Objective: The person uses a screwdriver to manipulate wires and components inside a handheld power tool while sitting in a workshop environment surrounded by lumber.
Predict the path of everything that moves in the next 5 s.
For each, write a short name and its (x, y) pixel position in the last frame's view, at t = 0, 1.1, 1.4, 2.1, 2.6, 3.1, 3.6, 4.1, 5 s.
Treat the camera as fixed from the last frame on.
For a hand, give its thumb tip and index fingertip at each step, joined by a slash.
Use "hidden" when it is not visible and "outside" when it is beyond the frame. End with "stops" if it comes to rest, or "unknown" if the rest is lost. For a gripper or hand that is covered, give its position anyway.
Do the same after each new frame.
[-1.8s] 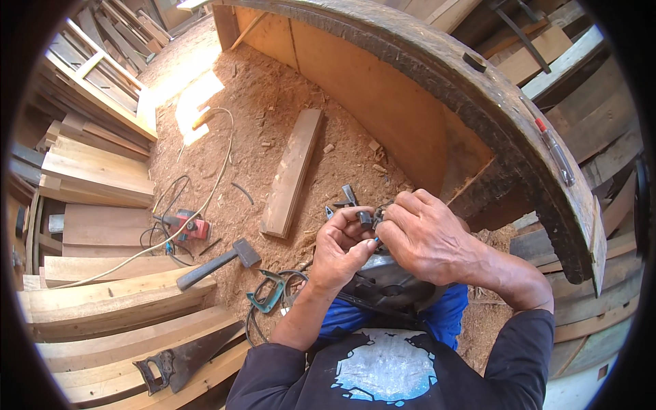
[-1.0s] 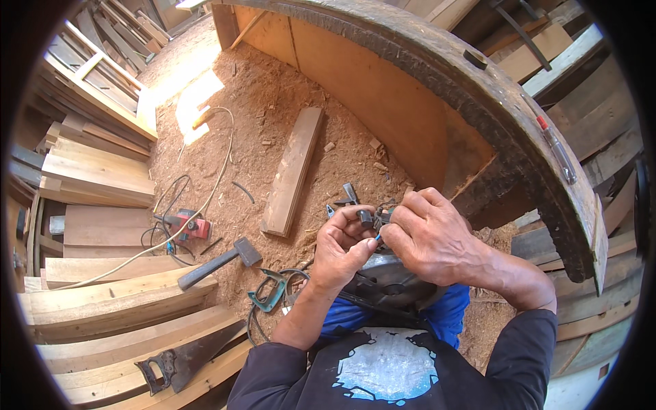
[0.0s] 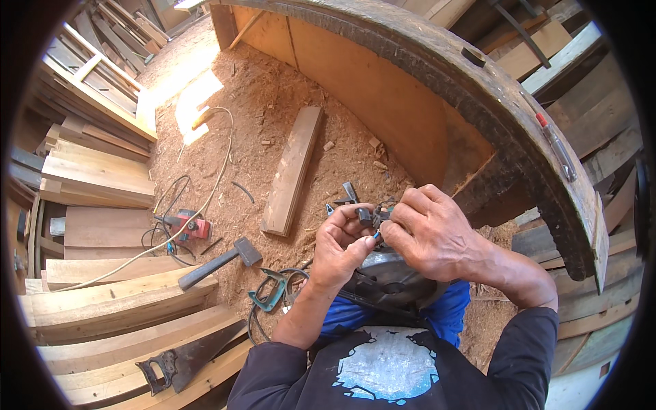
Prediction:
right hand: (399, 246)/(404, 234) (393, 243)/(396, 230) (391, 243)/(394, 230) (393, 246)/(396, 231) (395, 246)/(394, 229) (393, 245)/(397, 228) (392, 243)/(395, 231) (392, 245)/(391, 225) (393, 244)/(396, 230)

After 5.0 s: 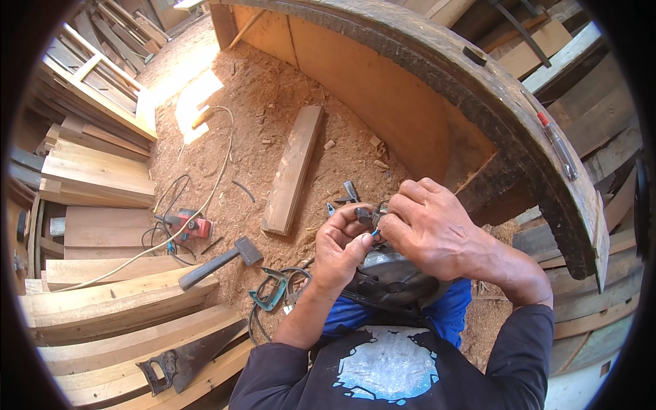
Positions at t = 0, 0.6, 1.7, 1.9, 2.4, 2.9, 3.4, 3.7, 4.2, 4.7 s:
green circular saw: (395, 269) (394, 268) (397, 261) (394, 265) (387, 268) (386, 268) (391, 258) (396, 255) (402, 256) (394, 265)
black trigger switch with wires: (366, 215) (366, 216) (369, 216) (370, 216) (370, 219) (372, 220) (372, 218) (373, 215) (374, 215) (355, 243)
left hand: (371, 236)/(368, 206) (372, 236)/(369, 206) (367, 235)/(369, 205) (365, 234)/(364, 198) (367, 239)/(360, 204) (366, 244)/(363, 211) (365, 244)/(356, 213) (364, 236)/(357, 205) (366, 238)/(358, 205) (347, 270)/(338, 233)
right hand: (395, 243)/(398, 229) (396, 242)/(397, 227) (405, 221)/(410, 209) (397, 233)/(402, 222) (390, 239)/(394, 230) (388, 242)/(393, 233) (406, 240)/(411, 236) (421, 240)/(422, 237) (442, 218)/(445, 215) (444, 215)/(448, 210)

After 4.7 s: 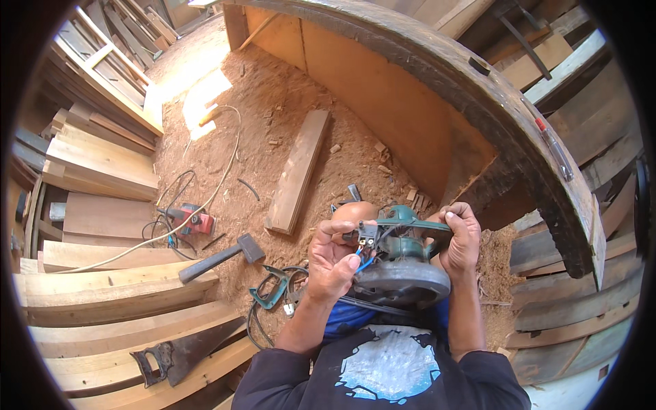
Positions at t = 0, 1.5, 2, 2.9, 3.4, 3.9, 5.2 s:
green circular saw: (401, 258) (407, 235) (405, 238) (403, 240) (405, 242) (406, 242) (404, 248)
left hand: (357, 260)/(349, 224) (369, 249)/(345, 209) (367, 249)/(342, 210) (358, 248)/(339, 223) (352, 246)/(338, 218) (357, 247)/(342, 220) (358, 239)/(345, 220)
right hand: (447, 214)/(451, 210) (398, 264)/(396, 252) (371, 273)/(374, 264) (359, 274)/(370, 263) (367, 265)/(373, 259) (370, 263)/(382, 266) (370, 245)/(376, 273)

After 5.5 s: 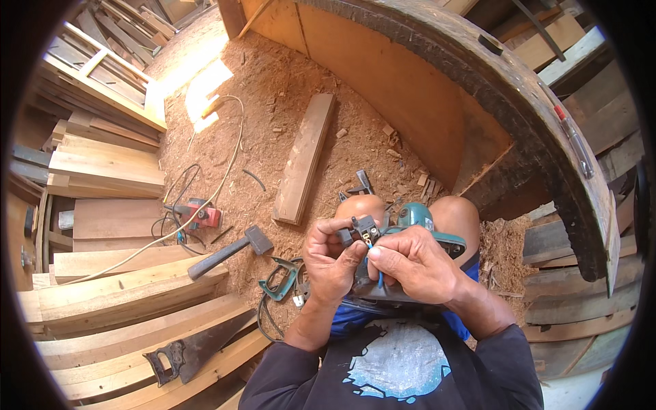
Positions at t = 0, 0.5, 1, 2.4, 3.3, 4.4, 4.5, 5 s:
black trigger switch with wires: (365, 229) (366, 230) (367, 231) (367, 234) (370, 235) (372, 233) (372, 233) (378, 233)
left hand: (362, 245)/(347, 222) (365, 247)/(346, 225) (367, 247)/(346, 227) (370, 252)/(343, 233) (375, 255)/(348, 234) (370, 247)/(354, 215) (374, 249)/(361, 218) (380, 252)/(368, 223)
right hand: (371, 251)/(379, 281) (379, 250)/(382, 280) (380, 252)/(386, 276) (382, 257)/(389, 272) (384, 256)/(396, 268) (382, 254)/(390, 266) (385, 255)/(392, 265) (390, 256)/(399, 260)

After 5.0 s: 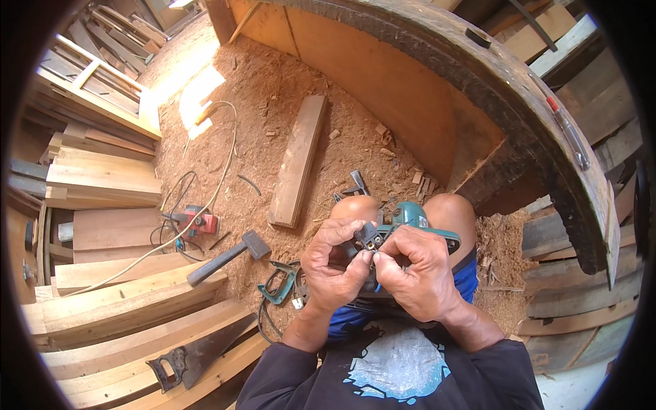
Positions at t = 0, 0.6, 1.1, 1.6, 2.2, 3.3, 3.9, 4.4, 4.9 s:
right hand: (381, 258)/(391, 262) (380, 258)/(389, 269) (377, 256)/(386, 267) (379, 260)/(392, 272) (378, 261)/(391, 273) (374, 260)/(380, 271) (372, 267)/(376, 258) (379, 260)/(385, 259) (380, 265)/(386, 264)

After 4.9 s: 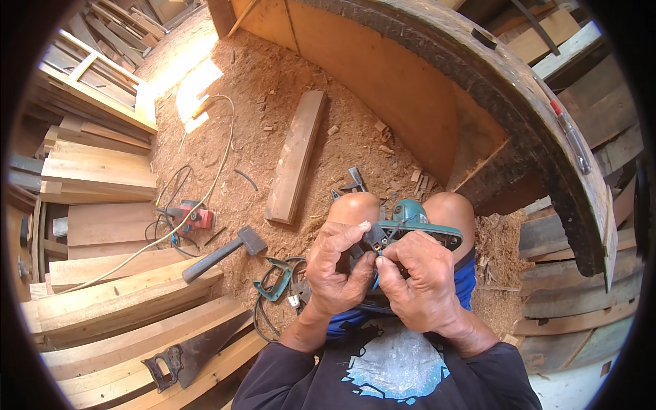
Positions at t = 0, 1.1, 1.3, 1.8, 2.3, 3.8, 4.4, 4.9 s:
green circular saw: (409, 241) (409, 241) (410, 240) (409, 243) (410, 244) (418, 246) (418, 256) (417, 259)
black trigger switch with wires: (374, 239) (379, 244) (379, 245) (382, 256) (385, 267) (391, 256) (374, 254) (377, 257)
left hand: (372, 251)/(365, 226) (379, 258)/(369, 234) (376, 261)/(368, 235) (387, 290)/(372, 242) (384, 283)/(381, 256) (389, 274)/(382, 248) (375, 272)/(363, 247) (379, 274)/(366, 248)
right hand: (384, 264)/(390, 263) (389, 268)/(398, 270) (389, 268)/(397, 269) (390, 280)/(397, 277) (393, 288)/(399, 285) (399, 284)/(407, 279) (560, 214)/(565, 201) (555, 125)/(552, 121)

